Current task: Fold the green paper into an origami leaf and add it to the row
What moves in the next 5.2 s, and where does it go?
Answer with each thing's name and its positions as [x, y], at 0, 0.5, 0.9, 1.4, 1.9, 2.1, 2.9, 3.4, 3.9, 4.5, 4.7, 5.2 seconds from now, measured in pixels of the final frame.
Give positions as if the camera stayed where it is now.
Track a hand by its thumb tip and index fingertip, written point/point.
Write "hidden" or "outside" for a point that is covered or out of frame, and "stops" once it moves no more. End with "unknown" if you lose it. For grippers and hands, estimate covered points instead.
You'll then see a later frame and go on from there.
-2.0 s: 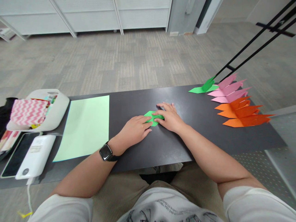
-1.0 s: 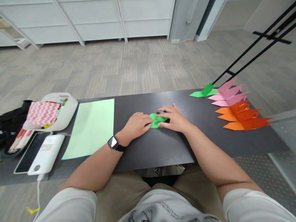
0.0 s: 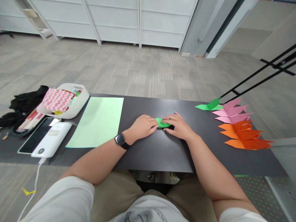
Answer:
left hand: [157, 126]/[156, 127] [153, 120]/[153, 121] [156, 120]/[153, 123] [155, 127]/[155, 125] [156, 129]/[155, 129] [156, 129]/[155, 129] [155, 127]/[155, 127] [153, 128]/[157, 130] stops
right hand: [165, 129]/[161, 123] [175, 117]/[176, 104] [167, 120]/[167, 110] [162, 128]/[157, 127] [160, 130]/[159, 129] [161, 129]/[161, 130] [161, 127]/[160, 128] [161, 127]/[158, 127] [161, 128]/[158, 129] stops

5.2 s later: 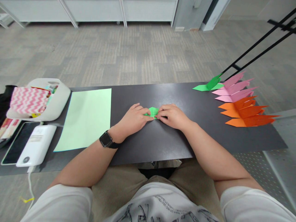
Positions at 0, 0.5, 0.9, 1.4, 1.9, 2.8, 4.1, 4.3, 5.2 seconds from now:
left hand: [148, 120]/[153, 121] [150, 121]/[153, 121] [150, 121]/[153, 121] [150, 122]/[153, 121] [150, 122]/[153, 121] [140, 121]/[137, 123] [163, 134]/[158, 120] [165, 134]/[160, 119] [160, 129]/[159, 119]
right hand: [158, 117]/[157, 119] [162, 112]/[156, 110] [158, 117]/[154, 107] [162, 112]/[159, 106] [158, 117]/[154, 117] [157, 118]/[154, 118] [167, 112]/[155, 112] [167, 112]/[155, 113] [169, 112]/[158, 112]

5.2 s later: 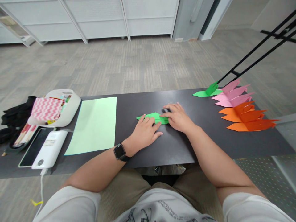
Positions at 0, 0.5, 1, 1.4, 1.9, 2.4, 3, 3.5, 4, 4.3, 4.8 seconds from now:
left hand: [161, 134]/[161, 124] [154, 124]/[154, 123] [150, 122]/[156, 121] [157, 128]/[157, 124] [151, 123]/[156, 124] [155, 127]/[155, 126] [155, 123]/[155, 122] [152, 125]/[156, 125] [151, 124]/[156, 125] [151, 124]/[157, 125] [152, 127]/[157, 125]
right hand: [170, 117]/[160, 117] [169, 118]/[158, 116] [160, 120]/[158, 120] [159, 124]/[158, 124] [160, 125]/[159, 124] [159, 125]/[158, 125] [159, 122]/[160, 123] stops

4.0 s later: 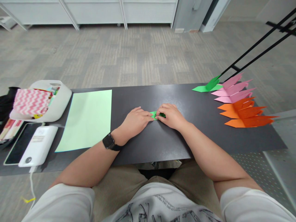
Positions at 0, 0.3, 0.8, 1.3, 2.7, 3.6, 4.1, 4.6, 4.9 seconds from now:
left hand: [149, 120]/[154, 121] [149, 119]/[154, 120] [150, 122]/[155, 121] [150, 121]/[154, 122] [152, 124]/[154, 122] [150, 128]/[152, 121] [142, 128]/[144, 125] [158, 131]/[156, 122] [161, 130]/[157, 121]
right hand: [156, 117]/[157, 117] [157, 117]/[158, 117] [157, 116]/[158, 117] [159, 116]/[159, 116] [159, 117]/[156, 117] [158, 119]/[156, 119] [158, 119]/[155, 118] [159, 119]/[154, 118] [162, 120]/[160, 120]

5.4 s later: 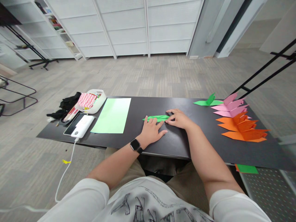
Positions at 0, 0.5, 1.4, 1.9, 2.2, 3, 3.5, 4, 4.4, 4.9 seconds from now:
green folded origami paper: [158, 118] [160, 118] [160, 119] [161, 119] [160, 118] [160, 119] [160, 118] [161, 114] [156, 109] [155, 111]
left hand: [167, 132]/[163, 122] [160, 126]/[161, 122] [157, 121]/[158, 120] [157, 121]/[158, 121] [157, 118]/[158, 119] [158, 116]/[159, 116] [158, 116]/[158, 117] [157, 115]/[157, 116] [154, 110]/[153, 111] [157, 114]/[157, 111]
right hand: [167, 121]/[166, 122] [164, 122]/[161, 118] [164, 123]/[161, 119] [164, 123]/[160, 119] [163, 121]/[160, 119] [162, 120]/[160, 117] [164, 117]/[163, 117] [163, 114]/[162, 110] [155, 118]/[158, 110] [160, 114]/[157, 114]

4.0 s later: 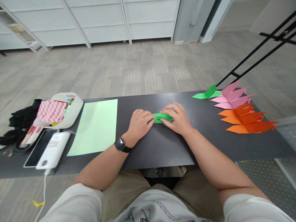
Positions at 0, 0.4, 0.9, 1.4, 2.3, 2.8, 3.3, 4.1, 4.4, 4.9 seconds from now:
green folded origami paper: [160, 118] [153, 115] [152, 117] [155, 120] [155, 122] [155, 121] [156, 117] [155, 123] [155, 125] [154, 126]
left hand: [154, 119]/[155, 120] [151, 116]/[150, 117] [156, 120]/[155, 116] [157, 120]/[158, 120] [158, 122]/[159, 120] [159, 122]/[159, 122] [158, 121]/[157, 119] [155, 121]/[150, 111] [153, 123]/[152, 114] [154, 125]/[155, 124]
right hand: [162, 118]/[161, 114] [155, 127]/[157, 116] [161, 121]/[156, 122] [161, 120]/[158, 114] [161, 122]/[159, 122] [161, 121]/[161, 118] [160, 120]/[160, 120] [160, 119]/[159, 113] [158, 122]/[156, 121] [157, 123]/[155, 121]

